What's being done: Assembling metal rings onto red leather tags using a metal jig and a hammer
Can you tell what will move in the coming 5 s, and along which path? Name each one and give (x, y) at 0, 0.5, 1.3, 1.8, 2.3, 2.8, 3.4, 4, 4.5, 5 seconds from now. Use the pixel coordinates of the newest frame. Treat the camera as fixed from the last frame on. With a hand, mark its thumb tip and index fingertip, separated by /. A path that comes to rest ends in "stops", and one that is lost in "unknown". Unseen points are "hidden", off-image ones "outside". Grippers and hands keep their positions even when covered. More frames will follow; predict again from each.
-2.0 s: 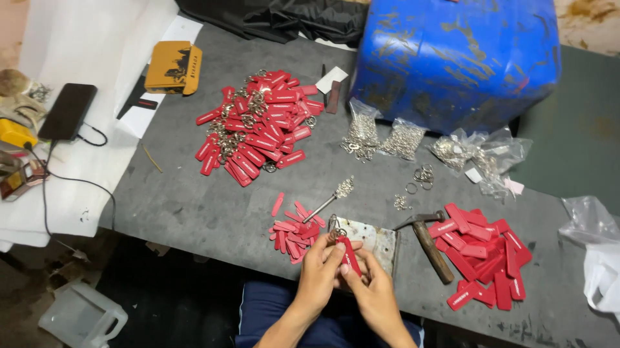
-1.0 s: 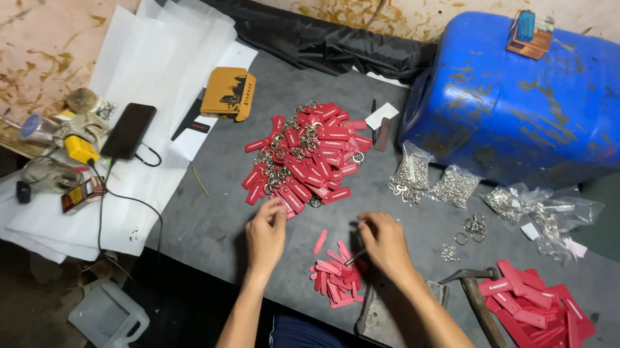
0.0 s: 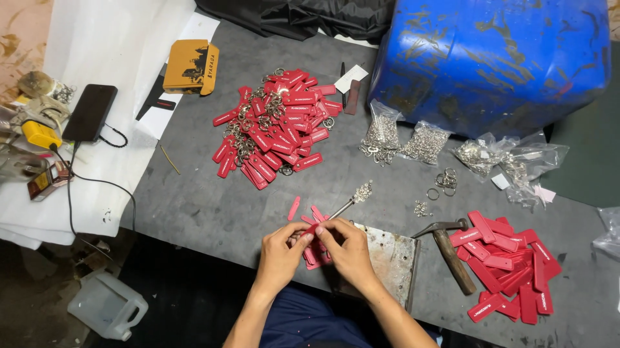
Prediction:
narrow red leather strip: (309, 231) (296, 223) (350, 278) (366, 289) (373, 287) (371, 286) (380, 287) (372, 283) (376, 284) (387, 287)
left hand: (310, 236)/(312, 230) (297, 231)/(300, 233) (344, 275)/(346, 275) (363, 289)/(364, 293) (364, 288)/(363, 289) (357, 283)/(359, 287) (377, 284)/(378, 289) (367, 280)/(367, 284) (371, 281)/(371, 285) (385, 288)/(388, 284)
right hand: (319, 229)/(316, 230) (324, 235)/(322, 222) (352, 284)/(354, 273) (371, 288)/(374, 283) (379, 294)/(381, 283) (387, 288)/(383, 291) (386, 287)/(380, 289) (361, 305)/(368, 283) (382, 283)/(376, 291) (393, 287)/(389, 297)

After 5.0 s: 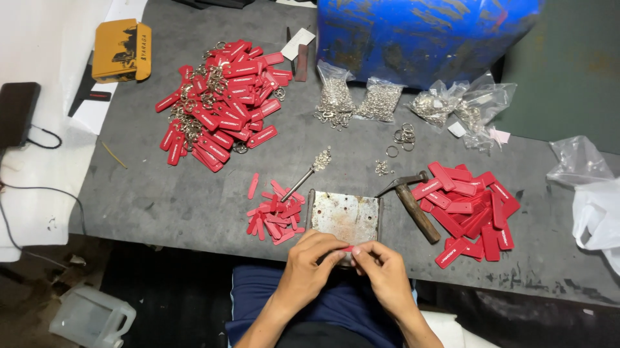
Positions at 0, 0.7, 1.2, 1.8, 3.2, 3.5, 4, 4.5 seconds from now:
narrow red leather strip: (348, 249) (343, 233) (344, 233) hidden (338, 233) (339, 235) (338, 237) (333, 235)
wide red leather tag: hidden hidden (456, 209) (345, 239) (316, 226) (323, 235) stops
left hand: (343, 251)/(346, 247) (332, 229)/(335, 223) (338, 234)/(343, 230) (344, 242)/(353, 242) (309, 228)/(320, 223) (316, 237)/(329, 229) (325, 235)/(330, 237) (326, 236)/(329, 236)
right hand: (355, 249)/(353, 260) (436, 208)/(447, 199) (460, 218)/(467, 203) (369, 236)/(364, 215) (343, 237)/(344, 233) (345, 236)/(347, 242) (346, 229)/(339, 226) (336, 240)/(334, 236)

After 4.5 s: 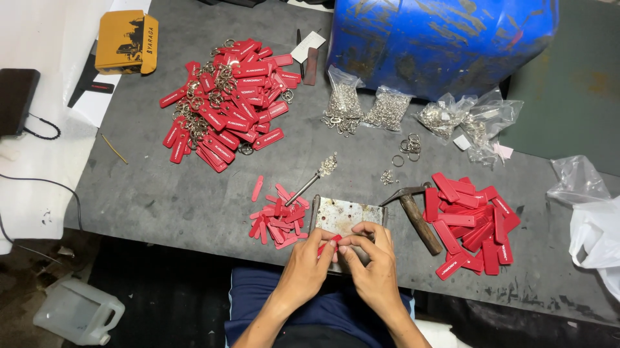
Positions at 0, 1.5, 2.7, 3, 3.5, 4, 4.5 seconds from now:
narrow red leather strip: (339, 243) (352, 243) (355, 244) (355, 240) (342, 225) (348, 197) (355, 188)
wide red leather tag: (327, 246) (334, 252) (335, 253) (332, 251) (321, 237) (327, 209) (335, 199)
left hand: (332, 243)/(334, 243) (340, 248)/(340, 255) (339, 250)/(345, 248) (338, 248)/(341, 256) (325, 234)/(329, 244) (333, 204)/(338, 211) (340, 195)/(343, 206)
right hand: (343, 248)/(341, 243) (353, 246)/(354, 238) (361, 241)/(356, 240) (366, 236)/(355, 241) (373, 223)/(368, 219) (390, 179)/(386, 179) (418, 141)/(418, 139)

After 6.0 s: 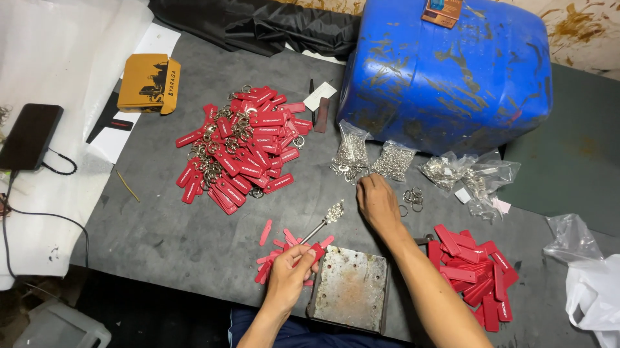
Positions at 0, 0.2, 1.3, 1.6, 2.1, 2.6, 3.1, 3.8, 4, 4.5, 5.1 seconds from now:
narrow red leather strip: (326, 242) (327, 243) (346, 281) (353, 290) (354, 297) (351, 306) (352, 309) (354, 309) stops
wide red leather tag: (310, 255) (310, 256) (324, 292) (329, 300) (333, 305) (334, 310) stops
silver metal keyring clasp: hidden (358, 195) (356, 277) (361, 288) hidden hidden hidden hidden (359, 307) stops
left hand: (314, 251)/(314, 261) (313, 254)/(316, 266) (331, 288)/(335, 296) (336, 296)/(336, 309) (340, 300)/(340, 313) (341, 306)/(341, 320) (345, 309)/(343, 319) (345, 310)/(348, 319) (343, 308)/(342, 319) (342, 308)/(343, 318) (344, 307)/(349, 314)
right hand: (360, 186)/(361, 186) (366, 195)/(362, 192) (359, 275)/(355, 271) (359, 289)/(348, 285) (359, 301)/(350, 297) (355, 308)/(351, 303) (351, 308)/(352, 303) (358, 308)/(356, 299) (362, 303)/(358, 298) (374, 296)/(363, 288) (359, 314)/(356, 297)

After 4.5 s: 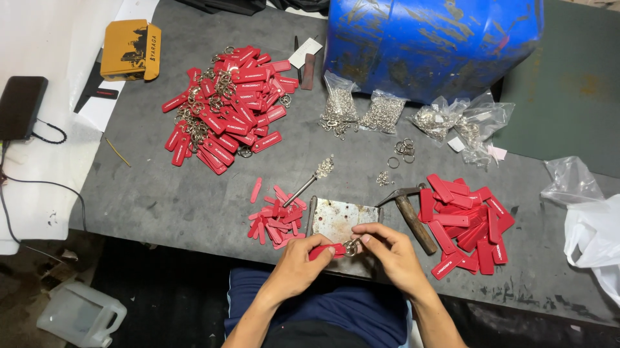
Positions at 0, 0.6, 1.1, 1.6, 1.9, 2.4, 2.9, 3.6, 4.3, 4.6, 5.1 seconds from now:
silver metal keyring clasp: (352, 247) (351, 247) (354, 241) (358, 244) (360, 245) (361, 243) (354, 241) (347, 243) (337, 241) (339, 237) (341, 243)
right hand: (363, 237)/(353, 231) (348, 254)/(346, 239) (358, 241)/(351, 235) (349, 248)/(338, 244) (355, 247)/(349, 237) (361, 242)/(356, 235) (358, 242)/(351, 232) (352, 246)/(349, 234) (353, 245)/(349, 236) (350, 244)/(349, 231) (344, 250)/(336, 240)

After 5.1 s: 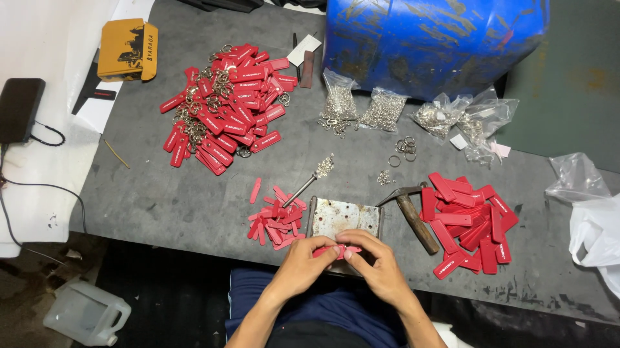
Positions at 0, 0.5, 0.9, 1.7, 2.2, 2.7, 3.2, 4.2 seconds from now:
silver metal keyring clasp: (342, 245) (344, 246) (346, 249) (345, 251) (348, 253) (351, 254) (350, 253) hidden
right hand: (345, 252)/(337, 241) (348, 256)/(342, 242) (353, 252)/(346, 245) (347, 259)/(346, 248) (356, 256)/(348, 251) (363, 261)/(350, 247) (355, 256)/(353, 248) (346, 254)/(347, 252)

